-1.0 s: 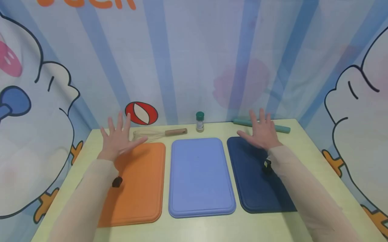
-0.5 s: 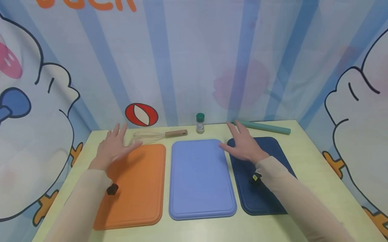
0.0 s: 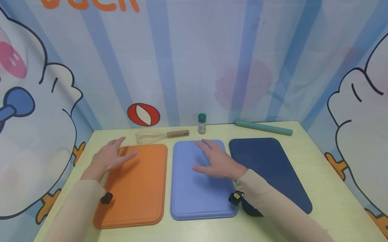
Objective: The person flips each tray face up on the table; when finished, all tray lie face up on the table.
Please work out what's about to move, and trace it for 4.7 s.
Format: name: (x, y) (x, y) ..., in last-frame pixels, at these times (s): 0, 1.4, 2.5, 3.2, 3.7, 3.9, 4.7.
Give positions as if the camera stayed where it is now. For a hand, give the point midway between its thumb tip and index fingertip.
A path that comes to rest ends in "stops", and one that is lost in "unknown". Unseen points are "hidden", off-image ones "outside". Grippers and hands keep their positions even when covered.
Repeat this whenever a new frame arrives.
left hand: (135, 143) (131, 156) (131, 157) (133, 157) (132, 156) (131, 155) (124, 151)
right hand: (194, 151) (157, 190) (158, 197) stops

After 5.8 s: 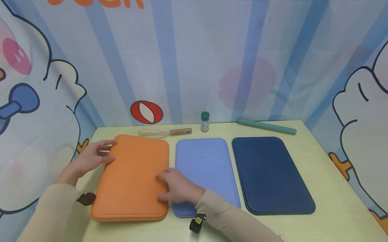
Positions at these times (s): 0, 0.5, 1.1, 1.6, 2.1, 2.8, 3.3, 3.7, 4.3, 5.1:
orange tray: (134, 177) (134, 175) (136, 174) (138, 171) (140, 170) (143, 168) (145, 168) (146, 168) (148, 168) (152, 168)
left hand: (123, 147) (122, 146) (126, 141) (131, 137) (134, 135) (139, 134) (142, 132) (147, 129) (150, 127) (154, 126)
right hand: (159, 182) (158, 181) (136, 175) (124, 172) (118, 175) (118, 173) (121, 172) (124, 172) (129, 171) (137, 169)

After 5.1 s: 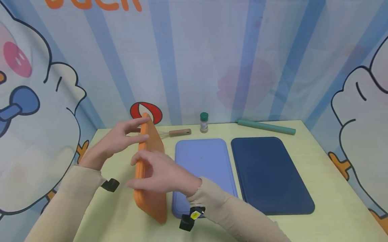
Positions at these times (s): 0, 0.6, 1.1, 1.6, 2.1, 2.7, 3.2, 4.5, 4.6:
orange tray: (151, 168) (154, 168) (143, 170) (143, 168) (142, 168) (142, 166) (142, 166) (146, 163) (146, 163)
left hand: (153, 127) (156, 126) (160, 129) (163, 129) (163, 129) (148, 133) (133, 145) (129, 165) (128, 165)
right hand: (136, 170) (140, 167) (146, 168) (150, 165) (153, 164) (159, 160) (161, 160) (169, 161) (170, 162)

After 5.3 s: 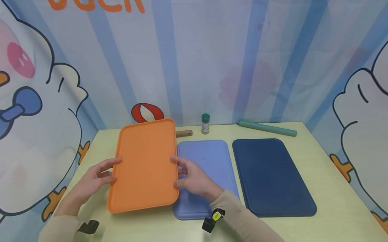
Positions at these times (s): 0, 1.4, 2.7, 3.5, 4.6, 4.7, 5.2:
orange tray: (145, 165) (139, 172) (138, 179) stops
left hand: (126, 164) (120, 167) (119, 173) (120, 175) (121, 172) stops
right hand: (172, 167) (170, 179) (167, 187) (169, 189) (168, 181) (168, 182) (166, 184)

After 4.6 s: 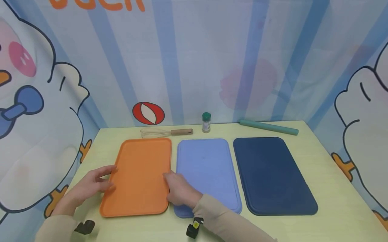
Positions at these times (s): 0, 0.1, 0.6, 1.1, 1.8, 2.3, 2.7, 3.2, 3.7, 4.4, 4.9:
left hand: (123, 171) (123, 171) (123, 171) (126, 168) (154, 161) (172, 160) (181, 160) (186, 160) (189, 161) stops
right hand: (169, 180) (169, 181) (167, 183) (166, 184) (184, 173) (200, 169) (212, 166) (220, 167) (222, 174) (223, 178) (223, 178)

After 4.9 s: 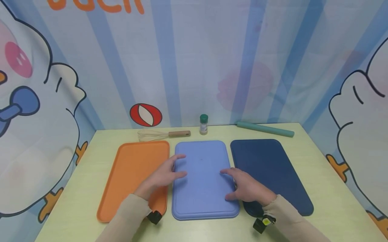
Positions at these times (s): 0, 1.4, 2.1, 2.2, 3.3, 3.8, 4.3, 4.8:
left hand: (187, 160) (187, 157) (184, 156) (184, 156) (179, 152) (180, 150) (182, 147) (184, 145)
right hand: (221, 180) (222, 181) (223, 180) (223, 181) (222, 178) (215, 175) (200, 174) (186, 172)

